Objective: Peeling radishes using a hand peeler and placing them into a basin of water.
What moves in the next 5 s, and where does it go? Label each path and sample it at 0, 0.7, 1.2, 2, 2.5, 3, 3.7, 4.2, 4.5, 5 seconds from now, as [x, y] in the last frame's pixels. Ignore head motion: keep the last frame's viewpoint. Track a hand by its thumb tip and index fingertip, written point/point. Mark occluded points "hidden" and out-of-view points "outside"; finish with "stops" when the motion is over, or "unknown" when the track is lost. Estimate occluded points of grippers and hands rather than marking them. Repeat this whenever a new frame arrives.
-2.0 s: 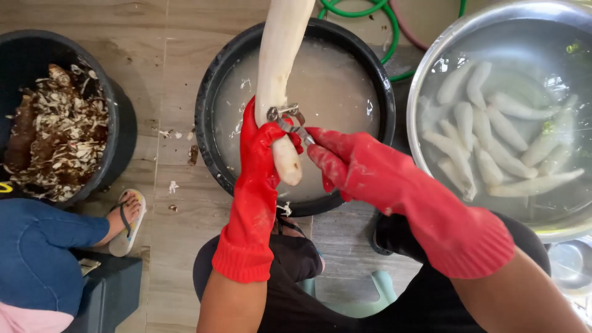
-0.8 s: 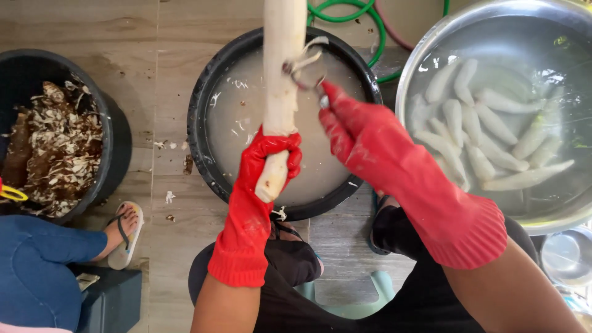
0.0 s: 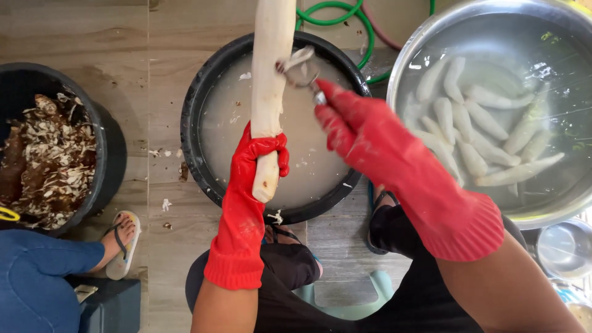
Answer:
long curved white peeled root: [269, 83] [291, 86] [293, 132] [201, 114] [207, 120] [189, 124] [168, 130] [170, 128] [169, 124] [176, 123]
metal Y-shaped hand peeler: [314, 88] [364, 32] [305, 73] [271, 164] [273, 162] [263, 151] [288, 182] [266, 158] [285, 145] [280, 143]
left hand: [278, 144]/[275, 129] [291, 155]/[283, 111] [302, 134]/[305, 130] [215, 107]/[172, 87] [236, 117]/[199, 102] [219, 114]/[170, 91] [188, 109]/[152, 110] [196, 110]/[136, 102] [204, 131]/[160, 92] [220, 125]/[181, 92]
right hand: [326, 111]/[318, 84] [371, 50]/[340, 37] [311, 103]/[310, 75] [286, 176]/[279, 155] [283, 177]/[278, 157] [272, 156]/[269, 152] [308, 205]/[301, 195] [286, 180]/[275, 152] [297, 161]/[293, 139] [298, 160]/[287, 133]

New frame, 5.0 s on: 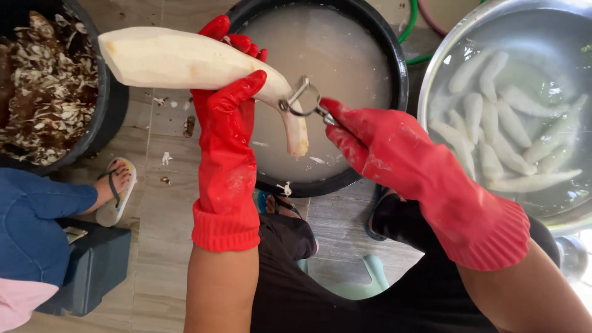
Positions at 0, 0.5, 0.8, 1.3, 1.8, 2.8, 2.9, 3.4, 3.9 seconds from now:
long curved white peeled root: [213, 65] [214, 68] [216, 74] [187, 72] [173, 76] [153, 75] [159, 72] [164, 75] [170, 72]
metal Y-shaped hand peeler: [319, 111] [314, 108] [321, 125] [302, 143] [299, 114] [313, 111] [305, 104] [298, 144] [302, 108]
left hand: [261, 77]/[225, 28] [259, 77]/[220, 31] [258, 85]/[220, 37] [233, 94]/[184, 39] [210, 77]/[153, 40] [175, 80]/[118, 43] [180, 72]/[130, 41] [145, 64]/[125, 47] [153, 69]/[137, 39]
right hand: [336, 133]/[327, 102] [334, 138]/[322, 95] [336, 140]/[332, 114] [308, 131]/[308, 145] [315, 121]/[309, 107] [323, 130]/[321, 104] [320, 128]/[315, 99] [305, 142]/[305, 151] [316, 138]/[310, 102]

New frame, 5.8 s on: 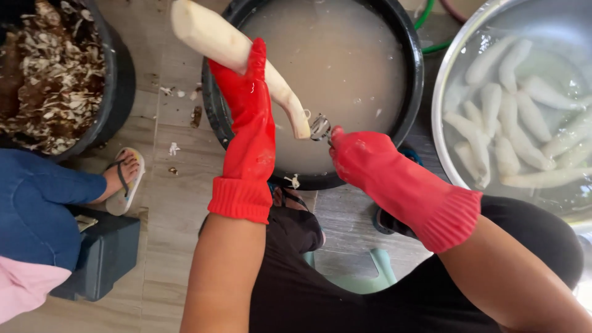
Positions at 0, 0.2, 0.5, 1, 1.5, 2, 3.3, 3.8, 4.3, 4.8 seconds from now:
long curved white peeled root: [248, 59] [280, 89] [280, 121] [315, 129] [297, 58] [259, 61] [248, 57] [249, 57] [245, 54] [253, 49]
metal Y-shaped hand peeler: [327, 135] [334, 130] [357, 124] [357, 99] [357, 51] [313, 114] [307, 121] [306, 120] [311, 117] [308, 121]
left hand: [304, 141]/[294, 132] [296, 77]/[255, 74] [289, 111]/[259, 105] [325, 127]/[308, 115] [317, 51]/[292, 24] [283, 51]/[259, 33] [266, 41]/[242, 10] [271, 43]/[238, 1] [274, 41]/outside [280, 39]/[233, 1]
right hand: [394, 160]/[345, 160] [372, 156]/[341, 142] [366, 142]/[360, 122] [356, 148]/[355, 137] [368, 76]/[371, 63] [343, 133]/[328, 96] [347, 147]/[326, 125] [347, 145]/[316, 109] [340, 140]/[337, 134] [336, 140]/[332, 133]

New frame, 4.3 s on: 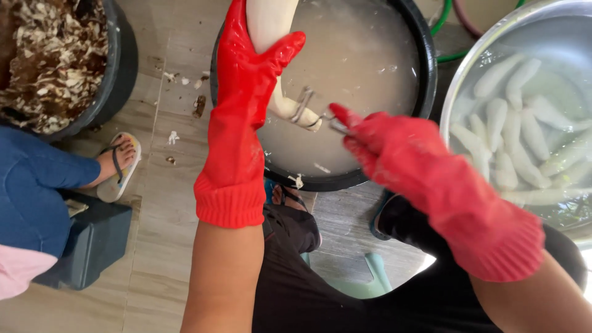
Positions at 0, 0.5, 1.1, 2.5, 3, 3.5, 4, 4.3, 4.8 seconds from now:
long curved white peeled root: [268, 48] [276, 43] [288, 42] [239, 44] [264, 38] [279, 36] [289, 31] [263, 27] [233, 34]
metal Y-shaped hand peeler: [328, 118] [325, 122] [327, 114] [339, 128] [330, 100] [341, 85] [336, 92] [339, 105] [324, 124]
left hand: [300, 37]/outside [306, 35]/outside [316, 36]/[274, 2] [259, 15]/[234, 4] [274, 18]/[269, 15] [248, 10]/[282, 4] [267, 11]/outside [224, 2]/outside [178, 2]/outside
right hand: [356, 145]/[352, 138] [352, 144]/[348, 136] [360, 142]/[339, 100] [368, 149]/[354, 135] [356, 133]/[341, 89] [368, 124]/[353, 78] [359, 122]/[351, 100] [365, 118]/[350, 105] [346, 152]/[330, 112]

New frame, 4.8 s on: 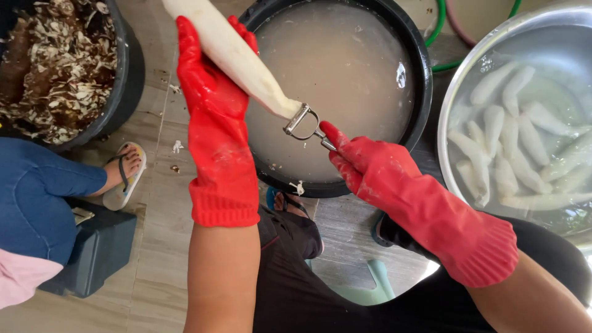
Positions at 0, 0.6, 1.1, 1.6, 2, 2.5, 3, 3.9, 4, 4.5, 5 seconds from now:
long curved white peeled root: [231, 51] [222, 58] [231, 53] [232, 53] [226, 58] [226, 75] [233, 75] [233, 80] [230, 87] [237, 81] [242, 78]
metal Y-shaped hand peeler: [319, 133] [321, 136] [314, 130] [322, 114] [329, 100] [325, 131] [318, 129] [326, 122] [349, 116] [322, 128] [330, 124]
left hand: [180, 24]/[217, 13] [162, 31]/[198, 13] [177, 28]/[215, 17] [185, 31]/[217, 18] [176, 29]/[207, 19] [174, 34]/[206, 39] [179, 28]/[209, 31] [181, 28]/[206, 25] [167, 28]/[193, 25] [181, 25]/[201, 19] [199, 14]/[231, 15]
right hand: [341, 160]/[325, 122] [338, 151]/[337, 135] [328, 150]/[325, 148] [374, 157]/[376, 141] [350, 118]/[337, 98] [357, 160]/[332, 127] [345, 151]/[333, 130] [357, 142]/[349, 126] [368, 133]/[358, 117] [340, 122]/[340, 136] [349, 120]/[344, 121]

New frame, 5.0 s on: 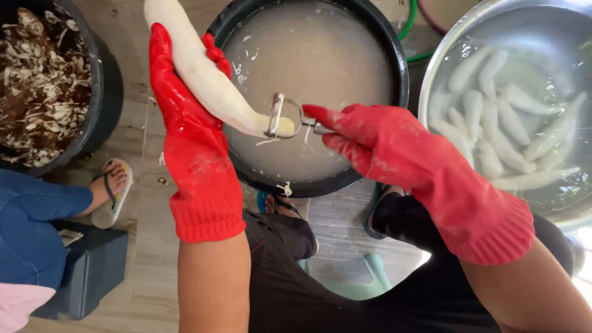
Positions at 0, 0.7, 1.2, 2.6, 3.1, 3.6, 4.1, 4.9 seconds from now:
long curved white peeled root: [208, 83] [218, 75] [218, 80] [200, 75] [201, 76] [202, 79] [224, 71] [253, 53]
metal Y-shaped hand peeler: [305, 122] [297, 132] [294, 128] [295, 119] [331, 122] [331, 127] [334, 127] [312, 109]
left hand: [152, 22]/[191, 20] [167, 29]/[203, 33] [162, 39]/[189, 37] [138, 30]/[203, 28] [136, 24]/[196, 15] [142, 27]/[205, 6] [173, 28]/[236, 18] [217, 28]/[256, 24]
right hand: [323, 116]/[319, 117] [334, 148]/[300, 113] [312, 134]/[318, 132] [339, 144]/[299, 108] [356, 140]/[332, 119] [354, 142]/[336, 126] [349, 137]/[337, 124] [332, 130]/[321, 107]

